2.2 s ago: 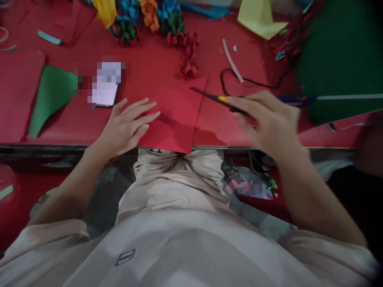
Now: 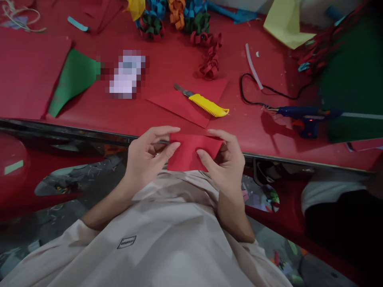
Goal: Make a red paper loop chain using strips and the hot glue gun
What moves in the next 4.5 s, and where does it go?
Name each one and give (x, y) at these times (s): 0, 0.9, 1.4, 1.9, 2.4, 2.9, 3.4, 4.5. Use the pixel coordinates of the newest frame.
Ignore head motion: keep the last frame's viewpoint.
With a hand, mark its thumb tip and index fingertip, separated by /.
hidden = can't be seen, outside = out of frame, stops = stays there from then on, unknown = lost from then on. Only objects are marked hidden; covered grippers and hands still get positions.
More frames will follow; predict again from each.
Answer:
yellow utility knife: (202, 101) (202, 101) (202, 101) (202, 101) (199, 98) (234, 129) (209, 134) (206, 128)
small red paper sheet: (190, 152) (182, 171) (182, 165) (177, 163) (164, 119) (165, 122) (166, 122) (169, 122)
left hand: (178, 143)/(177, 130) (188, 161)/(186, 159) (184, 155)/(183, 159) (167, 142)/(174, 137) (143, 91)/(146, 97) (157, 131)/(164, 127) (163, 133)/(163, 135) (169, 132)/(184, 113)
right hand: (198, 150)/(207, 133) (190, 164)/(187, 167) (193, 161)/(190, 161) (197, 150)/(194, 152) (207, 106)/(205, 99) (241, 137)/(238, 124) (219, 139)/(212, 128) (214, 137)/(211, 123)

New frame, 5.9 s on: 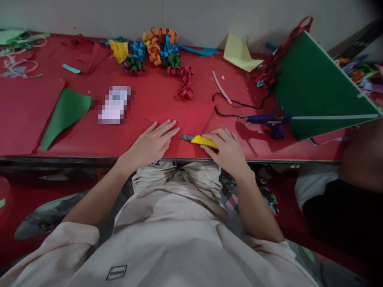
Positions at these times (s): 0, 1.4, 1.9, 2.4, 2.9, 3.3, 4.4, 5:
yellow utility knife: (201, 140) (199, 131) (198, 134) (189, 125) (191, 113) (210, 122) (221, 124) (233, 132)
large red paper sheet: (187, 122) (187, 122) (187, 122) (187, 122) (187, 122) (187, 122) (165, 49) (189, 141)
left hand: (168, 140)/(180, 130) (167, 142)/(178, 131) (164, 146)/(176, 134) (164, 146)/(176, 134) (159, 154)/(167, 138) (148, 146)/(153, 132) (145, 54)/(135, 55) (165, 132)/(166, 127)
right hand: (204, 145)/(203, 137) (202, 134)/(201, 127) (200, 138)/(199, 131) (191, 128)/(191, 122) (193, 117)/(194, 113) (212, 127)/(215, 123) (223, 128)/(225, 126) (201, 125)/(192, 123)

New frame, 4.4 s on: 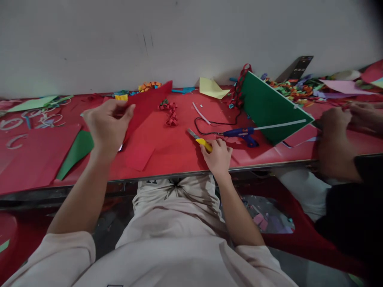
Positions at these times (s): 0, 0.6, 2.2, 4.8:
large red paper sheet: (144, 108) (157, 154) (163, 177) (164, 175)
left hand: (136, 108)/(130, 108) (151, 153)/(152, 149) (143, 180)/(139, 177) (140, 177)/(135, 177)
right hand: (204, 145)/(207, 143) (178, 144)/(175, 144) (186, 158)/(183, 155) (189, 179)/(188, 179)

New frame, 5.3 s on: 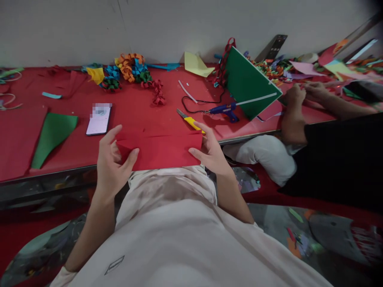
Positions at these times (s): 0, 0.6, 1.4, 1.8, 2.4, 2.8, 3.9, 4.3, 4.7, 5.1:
large red paper sheet: (163, 151) (165, 157) (164, 159) (164, 159) (161, 141) (164, 142) (164, 142) (155, 141) (151, 140) (156, 126)
left hand: (139, 150)/(121, 128) (137, 148)/(137, 142) (139, 151)/(138, 145) (138, 149)/(138, 144) (137, 152)/(141, 153) (160, 141)/(153, 143) (149, 142)/(135, 131) (146, 138)/(136, 129) (133, 115)/(127, 109) (147, 125)/(146, 119)
right hand: (189, 149)/(192, 125) (187, 146)/(185, 138) (189, 145)/(185, 139) (190, 144)/(186, 137) (190, 141)/(183, 142) (172, 141)/(177, 143) (183, 136)/(185, 127) (167, 135)/(164, 126) (157, 125)/(157, 130) (165, 121)/(167, 127)

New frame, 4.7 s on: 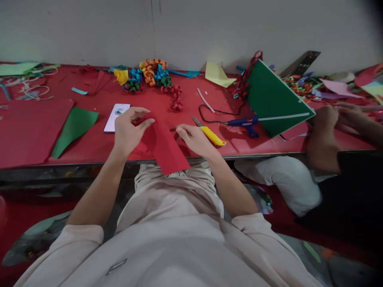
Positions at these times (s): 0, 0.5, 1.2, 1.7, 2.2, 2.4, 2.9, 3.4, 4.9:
large red paper sheet: (166, 145) (173, 131) (172, 141) (174, 151) (174, 154) (175, 156) (174, 155) (170, 154) (164, 148)
left hand: (152, 118)/(147, 112) (165, 130)/(163, 123) (165, 132)/(164, 134) (164, 140)/(166, 134) (172, 142)/(171, 144) (174, 148)/(173, 147) (163, 146)/(164, 147) (157, 145)/(157, 146) (158, 126)/(157, 128)
right hand: (175, 132)/(173, 136) (183, 128)/(183, 134) (184, 141)/(182, 135) (189, 139)/(186, 133) (183, 148)/(181, 140) (184, 149)/(182, 151) (182, 147)/(184, 147) (187, 141)/(186, 143) (198, 141)/(197, 144)

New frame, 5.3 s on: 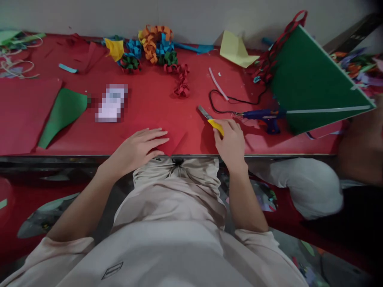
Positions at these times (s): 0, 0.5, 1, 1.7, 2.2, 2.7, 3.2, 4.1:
yellow utility knife: (215, 124) (226, 146) (211, 151) (200, 143) (202, 141) (201, 138) (195, 132) (189, 128)
large red paper sheet: (168, 143) (167, 143) (163, 141) (165, 145) (165, 142) (164, 140) (162, 138) (161, 138)
left hand: (165, 154)/(170, 141) (155, 143)/(163, 139) (157, 134)/(159, 132) (160, 130)/(155, 136) (172, 146)/(180, 133) (170, 146)/(180, 132) (170, 146)/(178, 129) (167, 145)/(173, 129)
right hand: (216, 131)/(213, 122) (231, 155)/(226, 146) (218, 153)/(209, 150) (209, 146)/(199, 143) (206, 145)/(198, 137) (202, 141)/(198, 134) (200, 136)/(194, 130) (191, 132)/(189, 125)

